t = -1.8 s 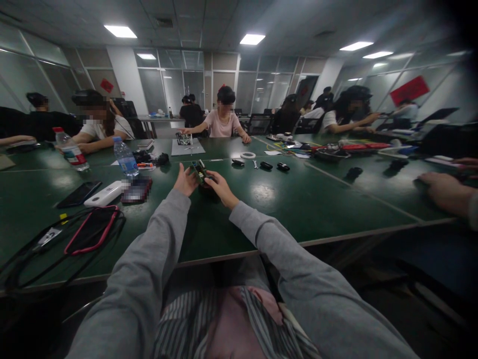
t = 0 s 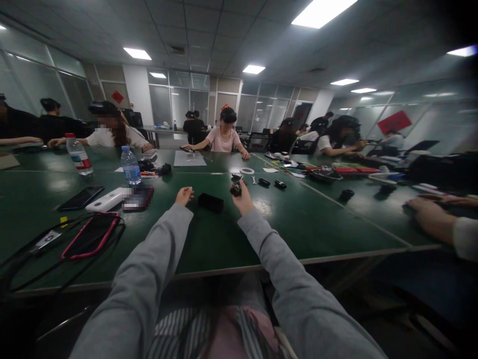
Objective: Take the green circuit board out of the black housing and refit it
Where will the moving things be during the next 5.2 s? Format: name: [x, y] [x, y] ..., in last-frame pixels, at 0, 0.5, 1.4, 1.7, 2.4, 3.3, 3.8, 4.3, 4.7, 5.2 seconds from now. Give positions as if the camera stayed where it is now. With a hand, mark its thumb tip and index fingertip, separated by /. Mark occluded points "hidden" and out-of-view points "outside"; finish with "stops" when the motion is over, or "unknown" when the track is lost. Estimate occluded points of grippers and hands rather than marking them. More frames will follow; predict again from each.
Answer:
green circuit board: [236, 188] [237, 190] [214, 192] [221, 195] [302, 197] [299, 196] [302, 197] [302, 201] [301, 202] [228, 187]
black housing: [211, 202] [212, 202] [214, 205] [220, 205] [298, 205] [295, 205] [295, 204] [297, 204] [298, 205] [227, 190]
left hand: [194, 186]/[192, 189] [205, 209]/[205, 190] [197, 200]/[195, 190] [196, 200]/[196, 190] [194, 200]/[196, 192] [194, 202]/[198, 194] [195, 202]/[199, 195] [196, 202]/[199, 196] [195, 202]/[199, 195] [203, 192]/[200, 189]
right hand: [240, 181]/[239, 183] [241, 182]/[240, 184] [212, 198]/[214, 181] [221, 203]/[220, 186] [301, 199]/[307, 190] [299, 198]/[304, 191] [301, 197]/[305, 190] [301, 200]/[303, 196] [299, 204]/[304, 199] [229, 194]/[234, 178]

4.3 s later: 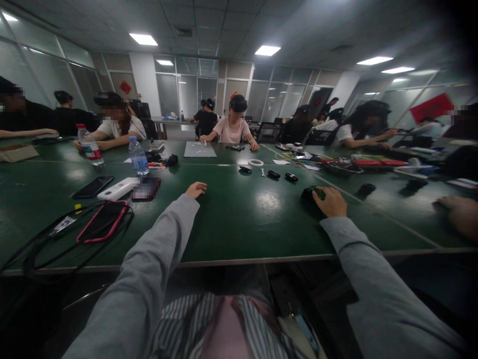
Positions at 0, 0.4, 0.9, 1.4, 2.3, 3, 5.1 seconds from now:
green circuit board: [317, 193] [316, 195] [236, 177] [210, 191] hidden hidden [206, 188]
black housing: [311, 197] [312, 198] [235, 181] [209, 192] [215, 187] [210, 191] [222, 184]
left hand: [202, 193]/[206, 186] [202, 193]/[206, 186] [210, 183]/[207, 179] [209, 179]/[207, 178] [208, 175]/[221, 180] [203, 176]/[218, 182] [201, 175]/[210, 179]
right hand: [316, 193]/[318, 188] [313, 197]/[320, 192] [237, 185]/[243, 168] [215, 187]/[216, 181] [216, 187]/[220, 181] [212, 192]/[214, 184] [226, 181]/[226, 180]

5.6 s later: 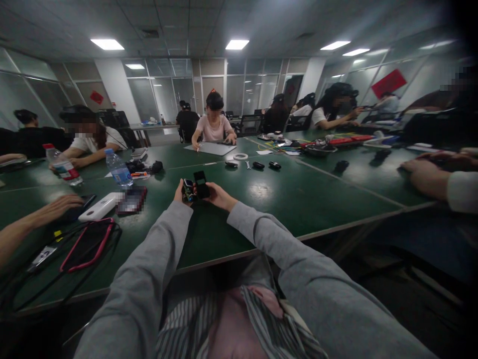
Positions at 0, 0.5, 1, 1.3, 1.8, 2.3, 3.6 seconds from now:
green circuit board: [188, 190] [190, 189] [180, 187] [180, 187] [186, 182] [196, 176] [200, 187]
black housing: [201, 184] [207, 186] [200, 196] [200, 198] [195, 198] stops
left hand: [183, 180]/[192, 182] [183, 178]/[196, 178] [172, 176]/[183, 175] [172, 176]/[182, 176] [173, 173]/[183, 174] unknown
right hand: [207, 184]/[204, 185] [209, 182]/[206, 185] [204, 191]/[202, 190] [207, 188]/[206, 192] [202, 185]/[200, 174] [200, 189]/[200, 170] [203, 189]/[197, 180]

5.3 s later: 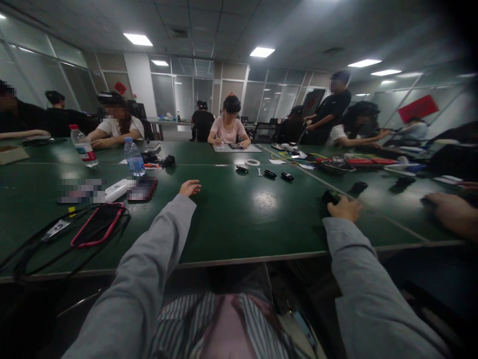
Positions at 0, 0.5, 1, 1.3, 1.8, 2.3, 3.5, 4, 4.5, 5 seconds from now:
green circuit board: [333, 197] [304, 180] [236, 187] [218, 189] [216, 188] [214, 187] hidden hidden [214, 184] [214, 187]
black housing: [330, 200] [301, 184] [235, 190] [219, 193] [216, 190] [218, 190] [206, 187] [214, 185] [223, 191] [224, 192]
left hand: [198, 185]/[198, 182] [200, 187]/[201, 183] [208, 190]/[210, 188] [207, 189]/[209, 186] [210, 185]/[208, 180] [208, 181]/[206, 178] [193, 177]/[209, 180] [201, 176]/[212, 176] [214, 187]/[210, 175] [211, 183]/[208, 176]
right hand: [329, 201]/[339, 196] [302, 189]/[307, 180] [238, 193]/[236, 185] [219, 198]/[223, 184] [218, 198]/[219, 185] [216, 194]/[220, 184] [201, 198]/[207, 179] [212, 188]/[214, 180] [222, 182]/[217, 183] [220, 183]/[216, 184]

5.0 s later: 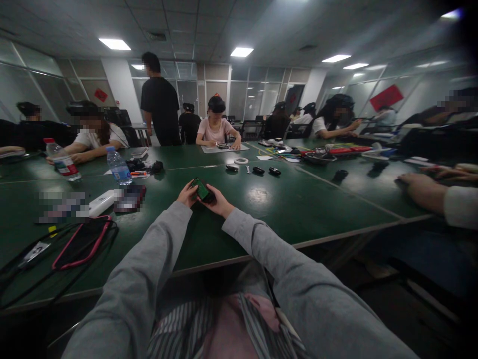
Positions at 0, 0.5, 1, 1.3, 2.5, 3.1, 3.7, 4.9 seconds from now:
green circuit board: [202, 190] [198, 190] [194, 190] [192, 190] [189, 190] [189, 191] [187, 190] [192, 178]
black housing: [207, 195] [200, 188] [198, 189] [209, 183] [203, 191] stops
left hand: [198, 187]/[196, 180] [196, 182]/[200, 183] [187, 181]/[199, 184] [182, 181]/[193, 183] [178, 181]/[193, 185] [175, 182]/[192, 181] [175, 182]/[192, 182] [177, 169]/[193, 170]
right hand: [208, 185]/[204, 187] [202, 190]/[204, 182] [200, 192]/[201, 182] [209, 182]/[212, 177] [205, 187]/[204, 188] [207, 187]/[206, 189] [212, 187]/[211, 193] [199, 191]/[198, 178]

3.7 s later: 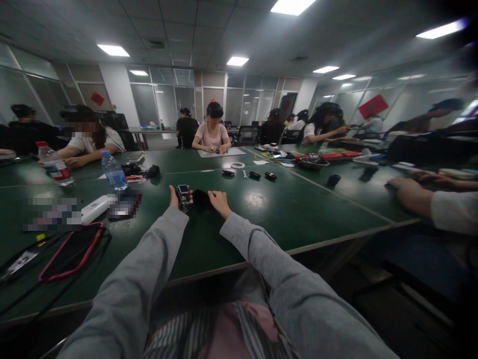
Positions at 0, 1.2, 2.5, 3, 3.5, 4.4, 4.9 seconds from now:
green circuit board: [184, 195] [190, 183] [209, 183] [201, 190] [239, 186] [311, 188] [311, 188]
black housing: [202, 198] [203, 198] [203, 198] [201, 199] [239, 194] [307, 196] [307, 194]
left hand: [172, 187]/[189, 187] [174, 174]/[190, 176] [187, 174]/[197, 174] [180, 179]/[186, 180] [183, 184]/[187, 185] [168, 191]/[173, 190] [170, 190]/[174, 191]
right hand: [209, 192]/[208, 198] [196, 196]/[196, 184] [205, 187]/[209, 181] [200, 200]/[203, 188] [237, 194]/[240, 182] [311, 188]/[315, 183] [311, 189]/[317, 185]

